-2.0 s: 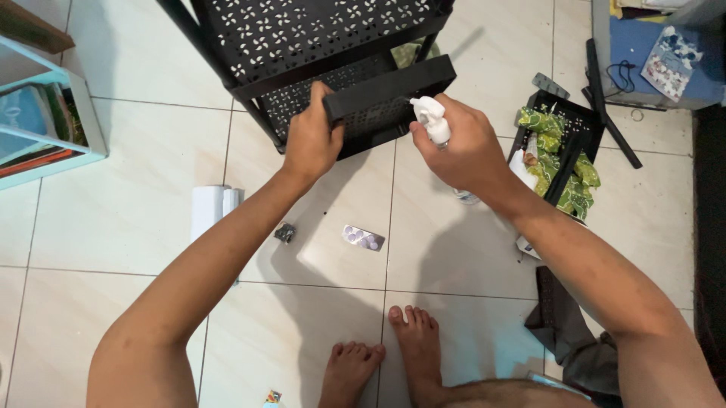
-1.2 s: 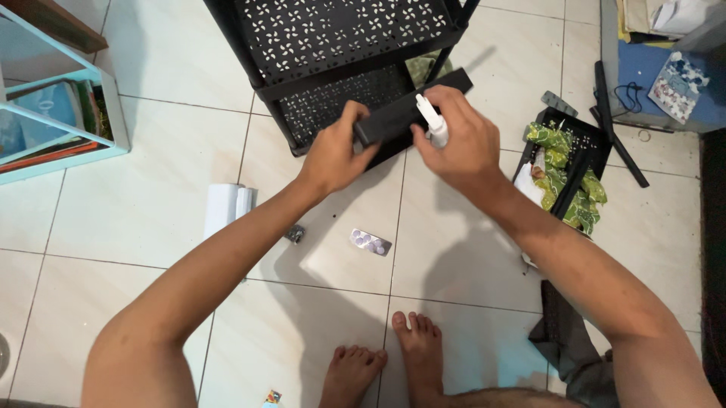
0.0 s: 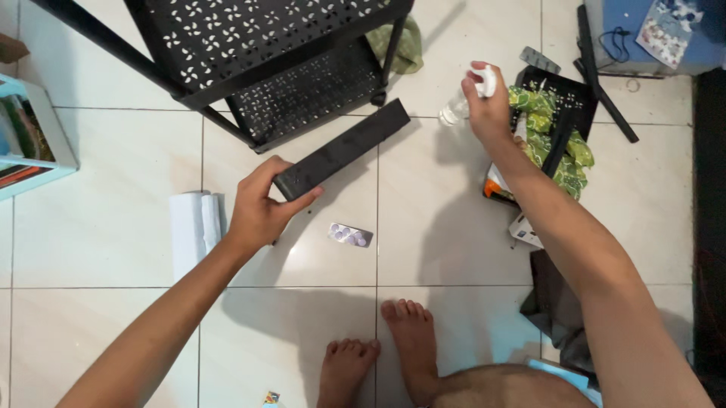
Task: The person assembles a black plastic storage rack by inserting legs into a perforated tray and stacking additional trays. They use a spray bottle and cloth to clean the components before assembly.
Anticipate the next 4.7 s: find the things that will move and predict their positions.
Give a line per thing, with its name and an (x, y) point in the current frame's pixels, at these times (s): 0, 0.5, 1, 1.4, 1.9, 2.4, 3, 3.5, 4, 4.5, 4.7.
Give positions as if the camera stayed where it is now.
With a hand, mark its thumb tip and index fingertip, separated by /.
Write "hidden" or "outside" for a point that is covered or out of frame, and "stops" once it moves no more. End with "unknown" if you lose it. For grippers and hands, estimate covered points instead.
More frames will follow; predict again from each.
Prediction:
black perforated plastic tray: (343, 150) (337, 134) (341, 146) (339, 140) (362, 132) (339, 134) (360, 129) (331, 149) (364, 140) (351, 160) (334, 176)
light green cloth: (397, 48) (397, 48) (386, 54) (375, 136) (297, 198) (352, 114) (245, 207) (346, 141) (264, 219) (310, 204) (365, 169)
left hand: (318, 192)/(298, 179) (315, 181)/(283, 166) (315, 192)/(281, 173) (318, 187)/(285, 168) (321, 198)/(310, 169) (322, 182)/(293, 171) (311, 194)/(306, 172) (316, 193)/(299, 187) (327, 213)/(315, 184) (326, 213)/(307, 199) (317, 216)/(297, 211)
right hand: (464, 77)/(475, 60) (417, 90)/(432, 55) (411, 56)/(415, 53) (448, 107)/(496, 76) (305, 194)/(291, 166) (404, 87)/(399, 70) (305, 169)/(289, 146) (386, 72)/(372, 77) (311, 170)/(316, 144) (352, 140)/(354, 124) (387, 109)/(388, 101)

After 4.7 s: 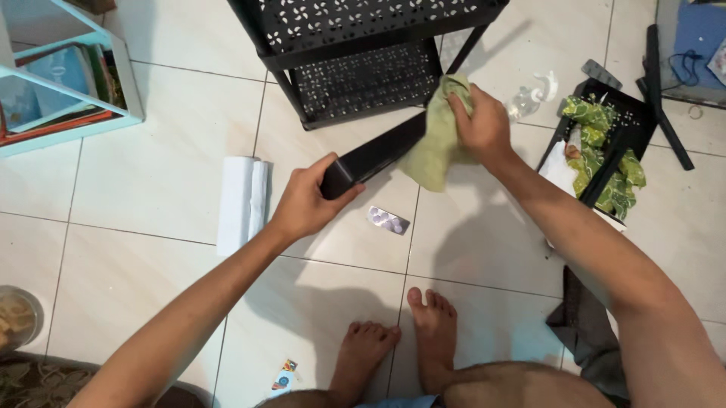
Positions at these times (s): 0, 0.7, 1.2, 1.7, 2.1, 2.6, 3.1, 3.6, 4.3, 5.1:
black perforated plastic tray: (386, 150) (372, 159) (375, 159) (377, 163) (355, 161) (379, 149) (378, 138) (372, 152) (364, 157) (334, 154)
light green cloth: (438, 134) (431, 120) (447, 132) (432, 128) (411, 147) (455, 105) (441, 116) (431, 122) (413, 133) (415, 181)
left hand: (363, 186)/(344, 178) (342, 207)/(338, 194) (330, 216)/(326, 201) (350, 215)/(346, 180) (346, 211)/(346, 182) (341, 203)/(332, 187) (367, 198)/(363, 173) (357, 200)/(360, 176) (357, 213)/(360, 195) (330, 213)/(315, 197)
right hand: (445, 94)/(446, 86) (427, 109)/(433, 97) (455, 99)/(438, 101) (419, 123)/(427, 108) (382, 181)/(373, 160) (447, 88)/(443, 77) (389, 164)/(388, 134) (417, 112)/(421, 94) (412, 159)/(417, 141) (503, 108)/(559, 78)

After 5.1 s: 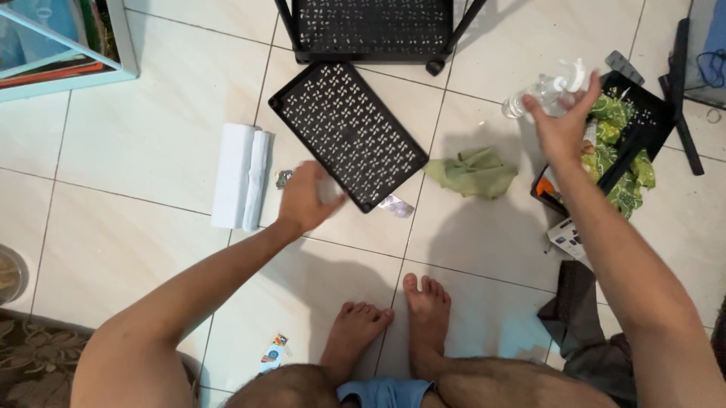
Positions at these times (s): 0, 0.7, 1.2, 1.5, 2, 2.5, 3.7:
black perforated plastic tray: (348, 136) (337, 174) (367, 203) (378, 195) (375, 188) (370, 185) (380, 121)
clear spray bottle with white trigger: (542, 93) (523, 113) (442, 187) (432, 190) (440, 176) (443, 150) (443, 211)
left hand: (339, 197)/(325, 179) (295, 178)/(296, 176) (321, 168)/(334, 180) (318, 161)/(340, 177) (322, 159)/(330, 175) (327, 152)/(330, 169) (306, 115)/(327, 114)
right hand: (527, 102)/(589, 75) (530, 93)/(544, 70) (417, 138)/(407, 153) (406, 146)/(397, 157) (421, 135)/(409, 137) (425, 143)/(431, 127) (398, 183)/(402, 199)

